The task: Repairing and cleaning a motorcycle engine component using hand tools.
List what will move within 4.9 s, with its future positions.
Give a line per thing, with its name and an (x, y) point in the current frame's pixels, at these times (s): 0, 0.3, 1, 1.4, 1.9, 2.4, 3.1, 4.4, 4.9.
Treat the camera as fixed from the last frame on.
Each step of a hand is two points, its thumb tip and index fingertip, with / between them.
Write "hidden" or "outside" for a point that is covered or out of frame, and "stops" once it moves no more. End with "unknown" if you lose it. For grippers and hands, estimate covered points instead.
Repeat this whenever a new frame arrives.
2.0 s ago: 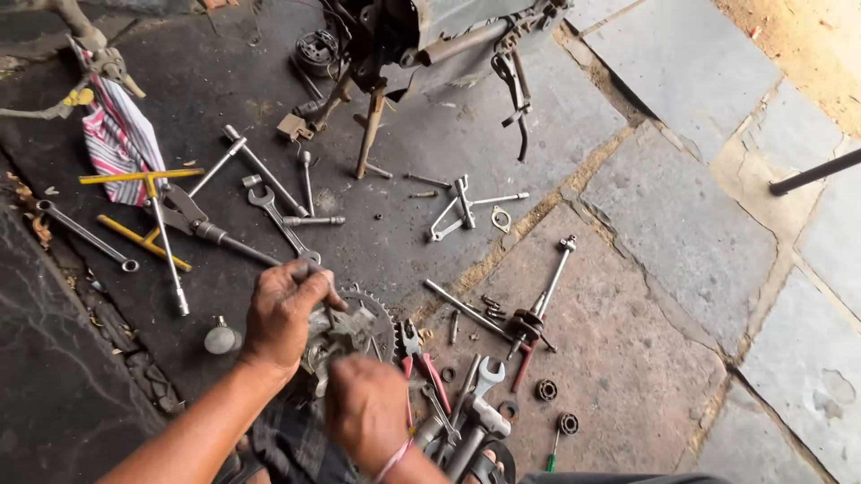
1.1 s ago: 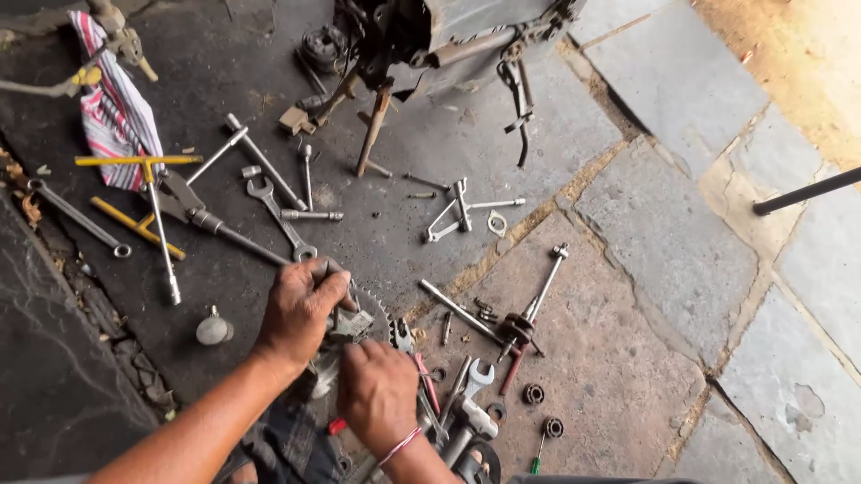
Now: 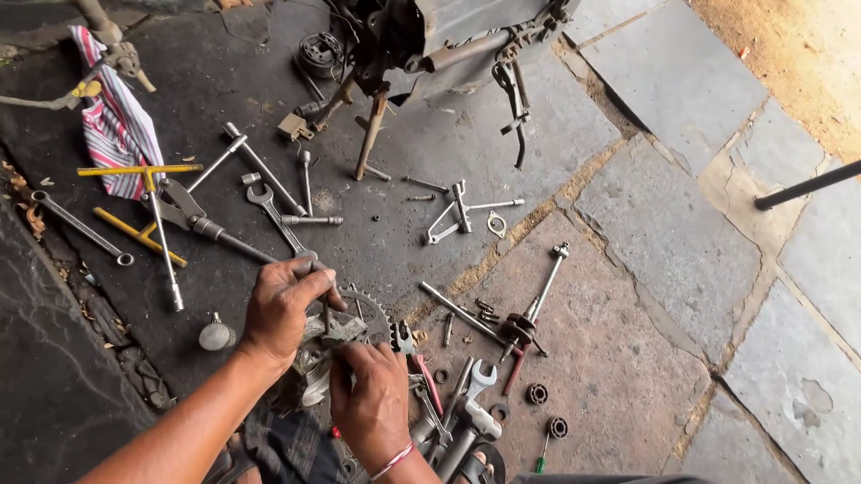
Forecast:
grey metal crankcase half: (320, 352) (320, 357) (309, 374) (311, 360) (309, 370) (328, 356) (338, 362) stops
left hand: (327, 273)/(334, 294) (324, 275)/(330, 297) (310, 261)/(318, 283) (303, 254)/(313, 277) (304, 256)/(314, 278) (342, 278)/(343, 297) (352, 291)/(354, 309) (346, 278)/(345, 301) (342, 281)/(345, 302)
right hand: (335, 364)/(334, 355) (333, 365)/(337, 370) (340, 377)/(340, 369) (339, 366)/(337, 358) (335, 364)/(337, 360) (359, 376)/(362, 377) (347, 368)/(350, 378) (348, 373)/(351, 375) (350, 379)/(352, 373)

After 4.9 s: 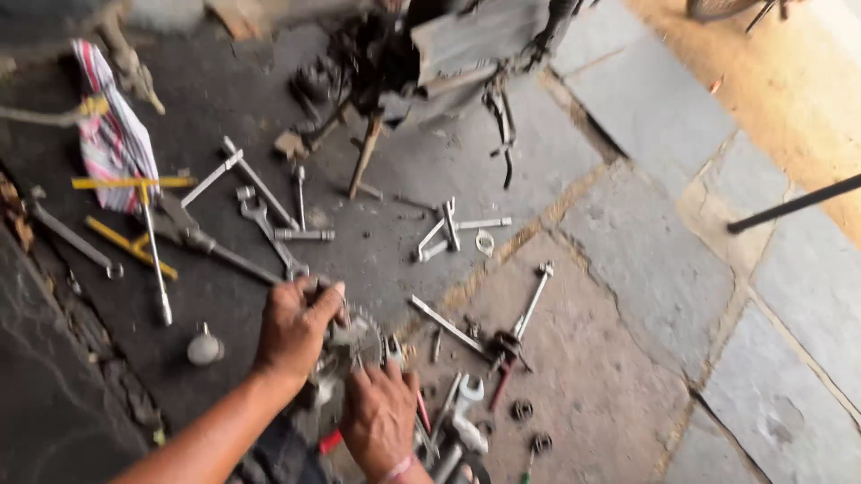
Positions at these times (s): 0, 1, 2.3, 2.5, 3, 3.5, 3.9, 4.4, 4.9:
grey metal crankcase half: (327, 363) (323, 351) (317, 358) (314, 352) (313, 356) (311, 345) (313, 353) (317, 349) (317, 345)
left hand: (339, 284)/(341, 305) (325, 268)/(328, 287) (333, 269)/(334, 291) (325, 263)/(330, 284) (309, 250)/(317, 274) (303, 241)/(311, 264) (306, 247)/(316, 272) (310, 238)/(317, 264) (311, 242)/(318, 265)
right hand: (342, 381)/(344, 375) (349, 352)/(353, 353) (338, 358)/(342, 368) (345, 358)/(348, 366) (343, 337)/(346, 336) (339, 345)/(340, 339) (350, 348)/(349, 341) stops

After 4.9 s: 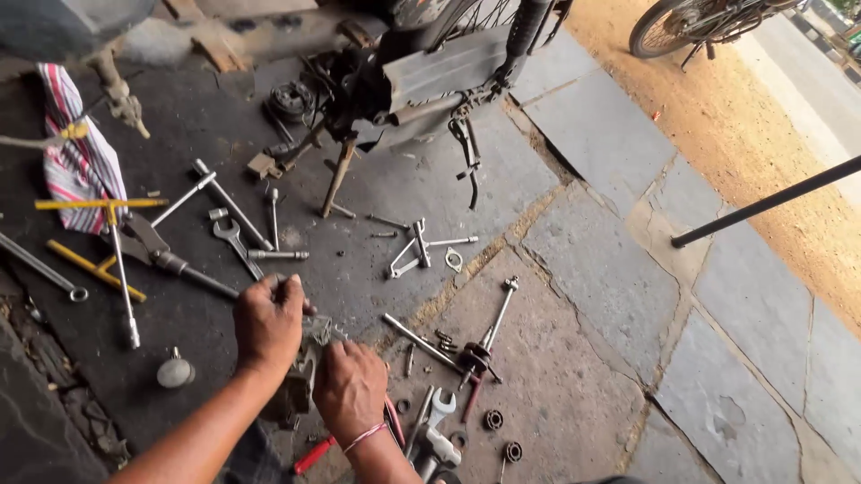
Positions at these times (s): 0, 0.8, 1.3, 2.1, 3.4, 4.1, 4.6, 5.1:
grey metal crankcase half: (301, 372) (302, 381) (300, 378) (300, 366) (310, 386) (314, 378) (316, 373) (320, 372)
left hand: (295, 276)/(301, 297) (301, 278)/(307, 302) (303, 285)/(308, 307) (312, 283)/(313, 308) (319, 292)/(320, 314) unknown
right hand: (332, 370)/(335, 371) (332, 372)/(335, 370) (325, 381)/(332, 379) stops

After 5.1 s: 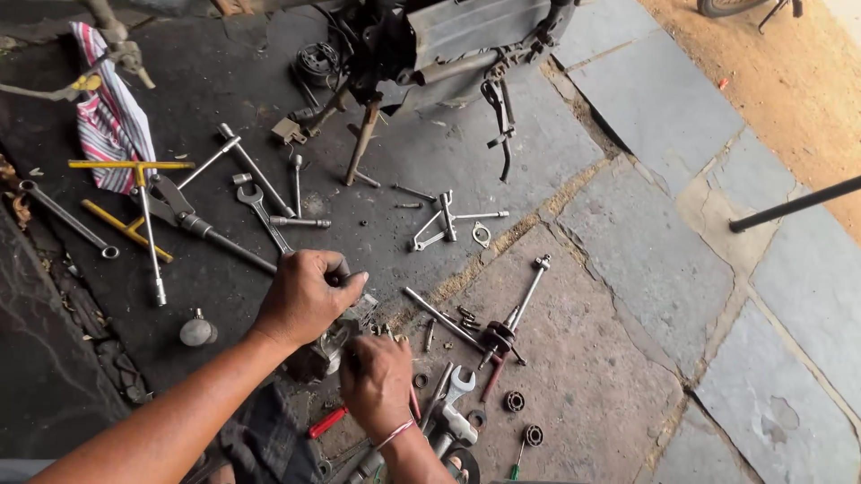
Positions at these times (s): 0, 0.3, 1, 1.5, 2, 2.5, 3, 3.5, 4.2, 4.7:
grey metal crankcase half: (323, 347) (336, 343) (342, 347) (345, 332) (344, 353) (335, 324) (330, 345) (334, 337) (340, 342) (344, 337)
left hand: (362, 278)/(342, 290) (369, 286)/(353, 300) (370, 282)/(350, 291) (376, 269)/(352, 276) (360, 282)/(350, 269) (357, 261)/(347, 249) (359, 275)/(348, 264) (360, 270)/(350, 260) (363, 274)/(358, 275) (356, 277)/(353, 264)
right hand: (347, 352)/(350, 351) (350, 353)/(353, 363) (353, 367)/(358, 365) (356, 352)/(358, 352) (354, 365)/(358, 367) (352, 349)/(356, 352) (351, 364)/(355, 365) (356, 354)/(360, 353) (355, 346)/(359, 351) (368, 346)/(368, 344)

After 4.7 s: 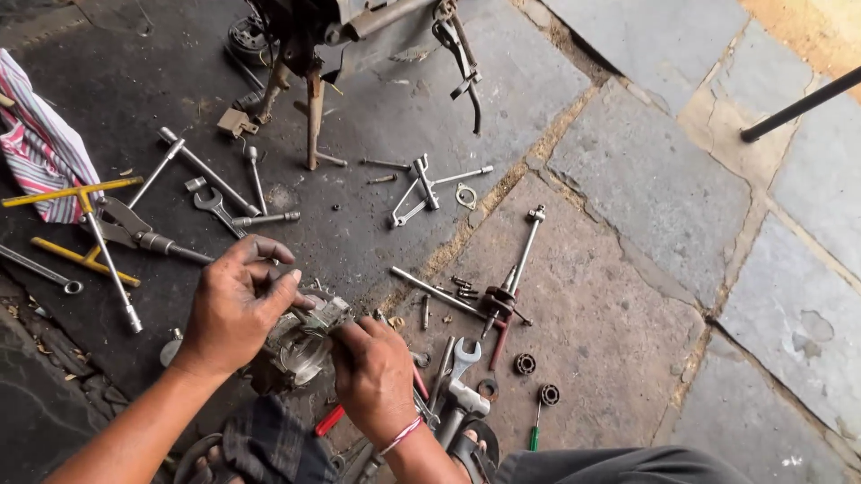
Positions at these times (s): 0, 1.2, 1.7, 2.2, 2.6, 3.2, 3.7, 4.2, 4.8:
grey metal crankcase half: (296, 347) (275, 335) (285, 340) (291, 383) (259, 469) (127, 460) (207, 430) (211, 426) (230, 443)
small piece of sandpaper: (331, 329) (293, 324) (368, 321) (365, 348) (362, 384) outside outside hidden hidden
left hand: (299, 278)/(294, 263) (273, 285)/(271, 267) (253, 286)/(258, 286) (240, 419)/(248, 416) outside/(206, 453) outside outside/(153, 420) (123, 481)/(151, 417) outside/(190, 442)
right hand: (330, 350)/(331, 347) (308, 374)/(303, 362) (361, 347)/(364, 345) (313, 390)/(306, 400) (336, 404)/(339, 396) outside outside outside outside

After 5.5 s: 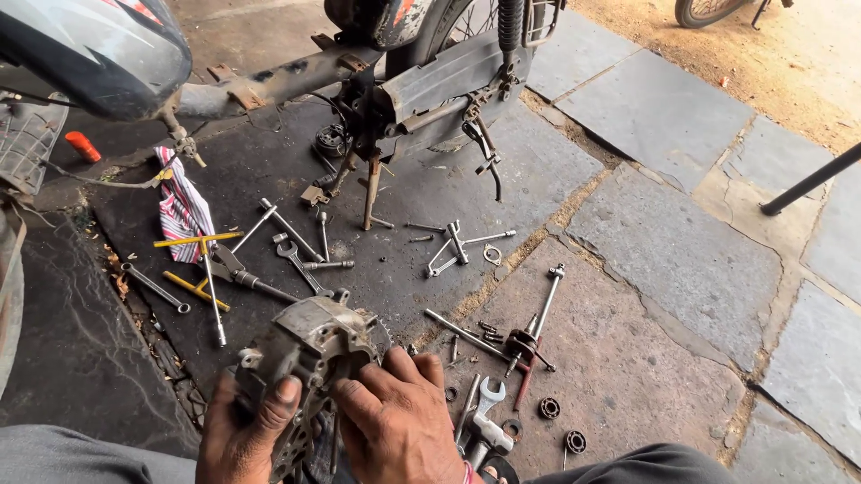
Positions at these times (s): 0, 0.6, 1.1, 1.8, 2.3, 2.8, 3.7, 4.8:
grey metal crankcase half: (304, 374) (315, 380) (326, 379) (328, 381) (318, 383) (314, 374) (307, 371) (301, 373)
left hand: (284, 385)/(281, 368) (282, 371)/(300, 373) (304, 381)/(305, 364) (303, 386)/(299, 373) (287, 379)/(302, 367) (296, 390)/(297, 363) (292, 388)/(288, 360) (288, 396)/(275, 366)
right hand: (341, 409)/(336, 391) (353, 387)/(355, 373) (347, 410)/(343, 390) (351, 414)/(350, 395) (351, 394)/(355, 377) (349, 398)/(352, 383) (338, 399)/(344, 402) (340, 398)/(347, 393)

